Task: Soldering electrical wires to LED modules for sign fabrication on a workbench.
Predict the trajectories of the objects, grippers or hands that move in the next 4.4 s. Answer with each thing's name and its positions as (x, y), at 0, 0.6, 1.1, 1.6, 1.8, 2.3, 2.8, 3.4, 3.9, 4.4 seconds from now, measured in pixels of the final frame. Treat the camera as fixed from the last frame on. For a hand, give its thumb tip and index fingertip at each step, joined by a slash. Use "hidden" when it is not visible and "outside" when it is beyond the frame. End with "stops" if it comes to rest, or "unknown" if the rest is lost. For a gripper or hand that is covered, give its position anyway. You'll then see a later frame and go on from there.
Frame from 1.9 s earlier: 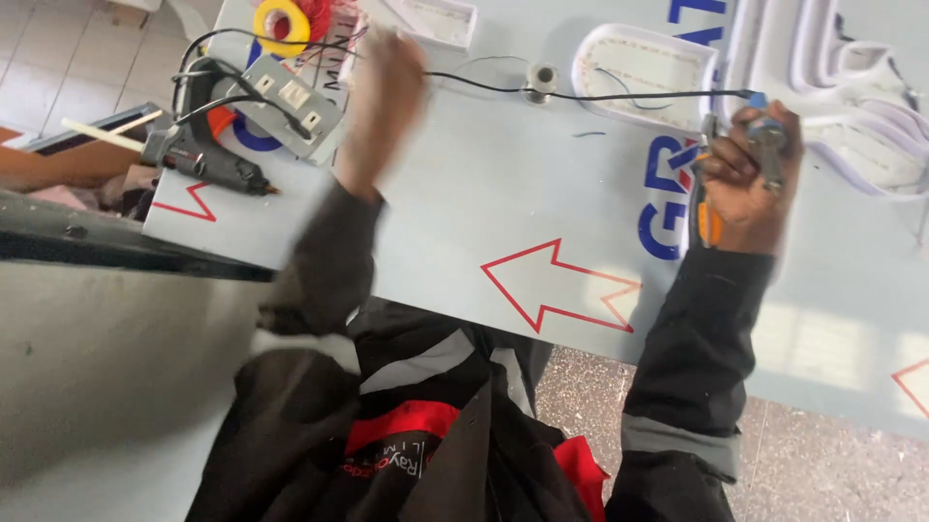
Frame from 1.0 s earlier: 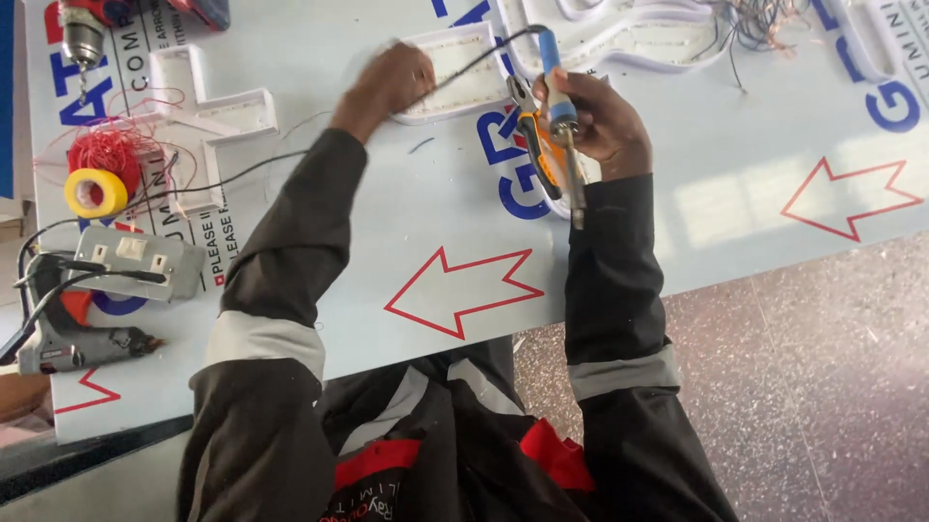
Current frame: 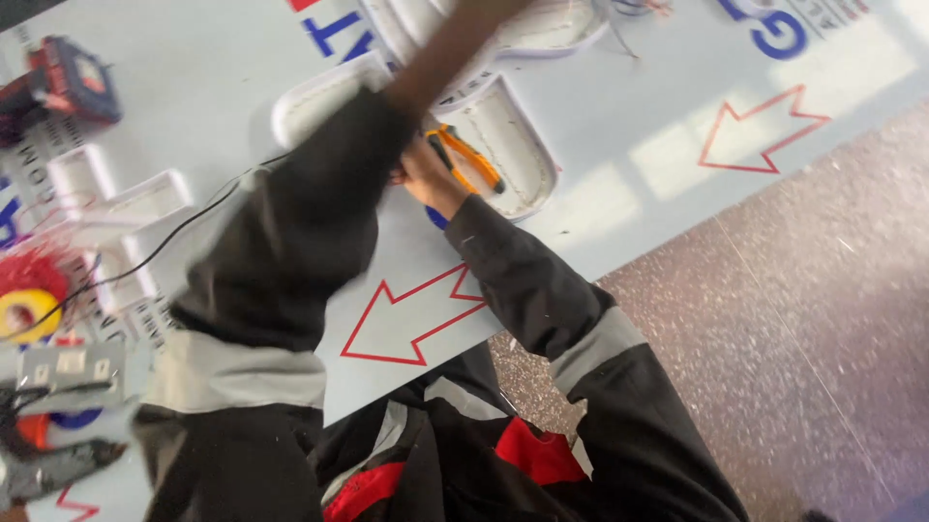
blue-handled soldering iron: (374, 163) (404, 159) (372, 144) (371, 143) (371, 143) (368, 143) (380, 129) (472, 62) hidden hidden
grey power socket box: (70, 374) (70, 374) (70, 374) (58, 368) (55, 363) (126, 331) (259, 267) (403, 173) (399, 162) (399, 162)
black hot glue gun: (44, 457) (44, 457) (44, 457) (44, 457) (44, 457) (44, 457) (44, 457) (44, 457) (44, 457) (25, 466)
black power supply cable: hidden hidden hidden hidden hidden hidden (95, 364) (170, 299) (274, 227) (274, 227)
left hand: (659, 2)/outside outside (51, 472)/(64, 453) (107, 399)/outside (108, 384)/outside (157, 361)/(60, 296) (275, 311)/(201, 258) (407, 213)/(346, 168) (391, 319)/(368, 303) (50, 426)/outside
right hand: (379, 127)/(389, 147) (396, 124)/(397, 142) (360, 116)/(369, 131) (361, 114)/(368, 133) (362, 110)/(366, 130) (358, 110)/(363, 129) (373, 96)/(378, 117) (476, 31)/(453, 43) (500, 60)/(505, 59) (490, 52)/(504, 61)

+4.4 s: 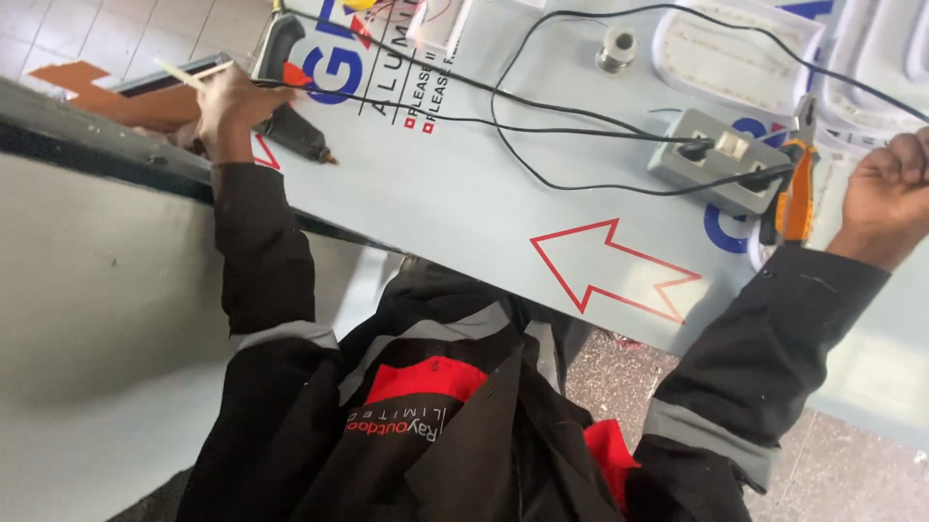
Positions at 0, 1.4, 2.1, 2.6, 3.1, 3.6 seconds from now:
black hot glue gun: (279, 109) (438, 69) outside outside outside outside
left hand: (303, 94)/(241, 80) (453, 35)/outside outside outside outside (444, 14)/outside

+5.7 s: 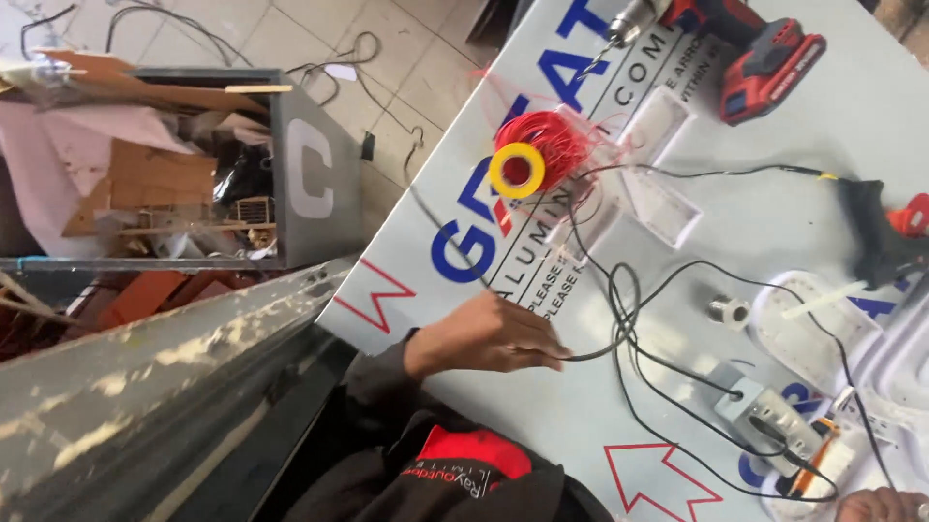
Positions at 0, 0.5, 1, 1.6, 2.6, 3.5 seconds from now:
blue-handled soldering iron: hidden outside outside outside (911, 459) outside
grey power socket box: (766, 421) (766, 421) (766, 421) (766, 421) (746, 416) (719, 406)
black power supply cable: (559, 358) outside outside (590, 509) outside outside
left hand: (564, 374)/(562, 367) (538, 492)/(557, 468) (602, 511)/(595, 504) (558, 422)/(513, 410) (715, 448)/(762, 402) (771, 483)/(762, 468)

